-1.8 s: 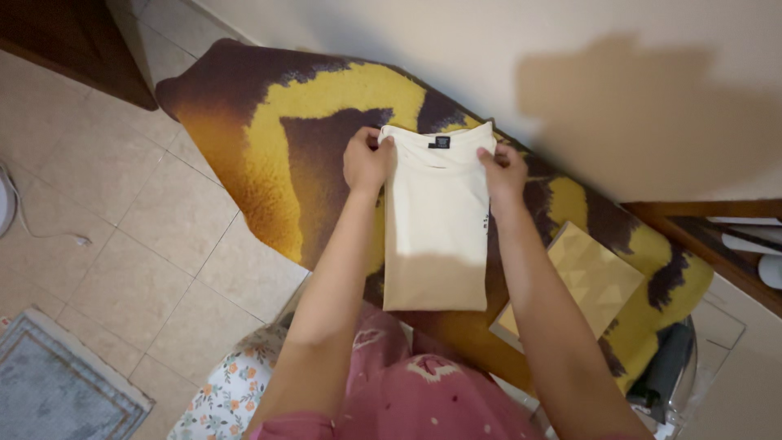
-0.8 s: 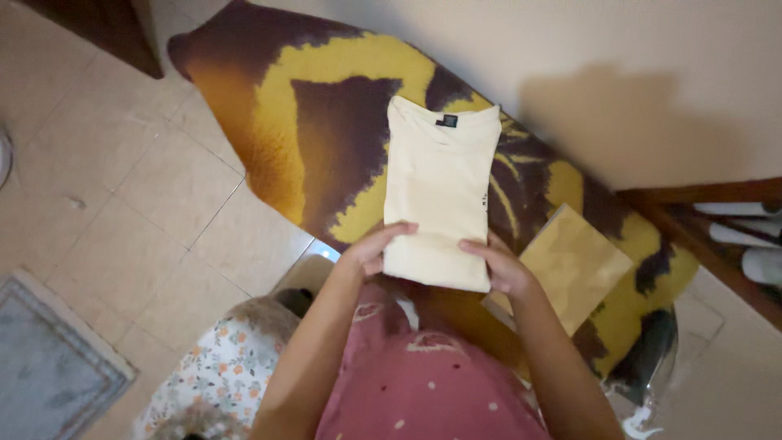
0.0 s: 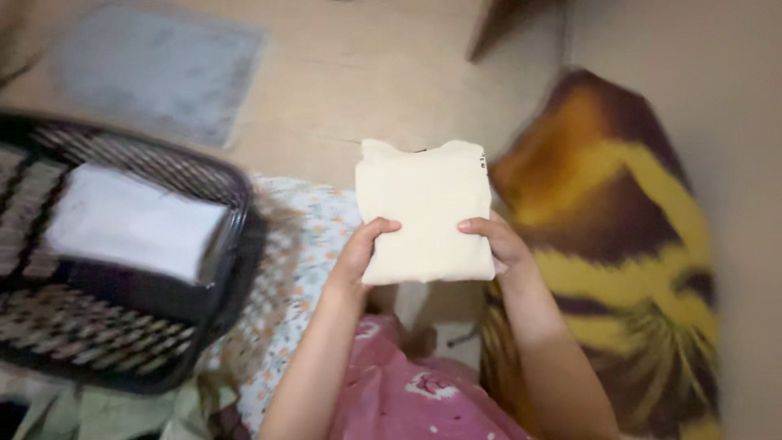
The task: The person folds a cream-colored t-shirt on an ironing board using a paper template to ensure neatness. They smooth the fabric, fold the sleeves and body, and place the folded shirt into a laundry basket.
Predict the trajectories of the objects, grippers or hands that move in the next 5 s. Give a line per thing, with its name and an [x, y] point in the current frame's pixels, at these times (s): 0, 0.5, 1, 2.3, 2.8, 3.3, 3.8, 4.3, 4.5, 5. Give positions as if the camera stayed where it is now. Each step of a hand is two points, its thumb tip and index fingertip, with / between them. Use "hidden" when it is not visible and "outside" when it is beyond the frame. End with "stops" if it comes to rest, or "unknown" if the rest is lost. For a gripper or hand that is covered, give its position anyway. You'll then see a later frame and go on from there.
cream folded t-shirt: [425, 210] [156, 191] [51, 199] [140, 227] [158, 222] [140, 224] stops
left hand: [396, 226]/[412, 212] [104, 233]/[119, 201] [26, 247]/[26, 235] [136, 233]/[104, 239] [125, 214]/[98, 207] [223, 221]/[167, 198] [148, 317]/[72, 332] outside outside outside
right hand: [463, 227]/[447, 200] [170, 163]/[153, 151] [62, 168]/[28, 154] [166, 223]/[154, 204] [130, 200]/[115, 194] [236, 213]/[235, 207] [137, 321]/[109, 324] outside outside outside

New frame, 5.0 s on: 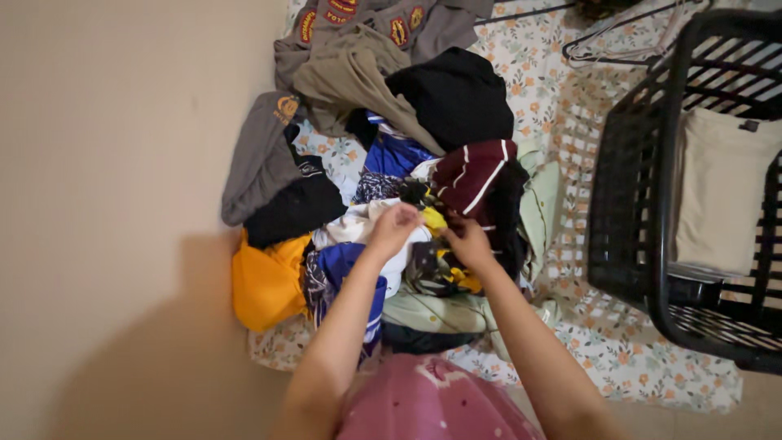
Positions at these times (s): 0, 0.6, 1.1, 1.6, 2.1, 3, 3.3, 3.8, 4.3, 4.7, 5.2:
black garment with yellow flowers: [437, 251] [466, 238] [551, 302] outside outside outside outside outside outside outside outside
left hand: [424, 218]/[418, 215] [493, 148]/[488, 148] [632, 270]/[619, 244] outside outside outside outside outside outside outside outside
right hand: [443, 231]/[449, 221] [498, 171]/[493, 178] [712, 254]/[689, 252] outside outside outside outside outside outside outside outside

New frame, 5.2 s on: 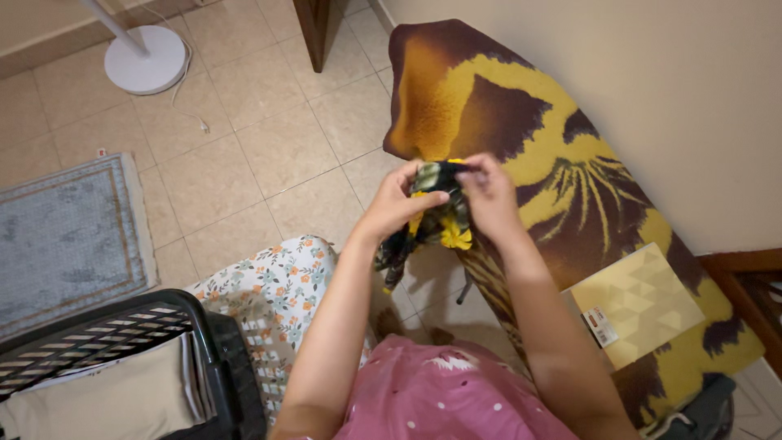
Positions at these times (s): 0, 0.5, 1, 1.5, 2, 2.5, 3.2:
black garment with yellow flowers: [433, 210] [457, 225] [531, 155] [500, 142] [499, 166] [521, 168] [490, 123]
left hand: [442, 200]/[433, 183] [401, 219]/[385, 196] [491, 90]/[498, 52] [537, 214]/[527, 181] [608, 203]/[598, 191] [491, 108]/[485, 91] [473, 110]/[471, 88]
right hand: [460, 175]/[461, 169] [534, 167]/[535, 162] [641, 137]/[650, 131] [567, 196]/[575, 199] [581, 179]/[583, 177] [577, 129]/[595, 112] [524, 72]/[535, 49]

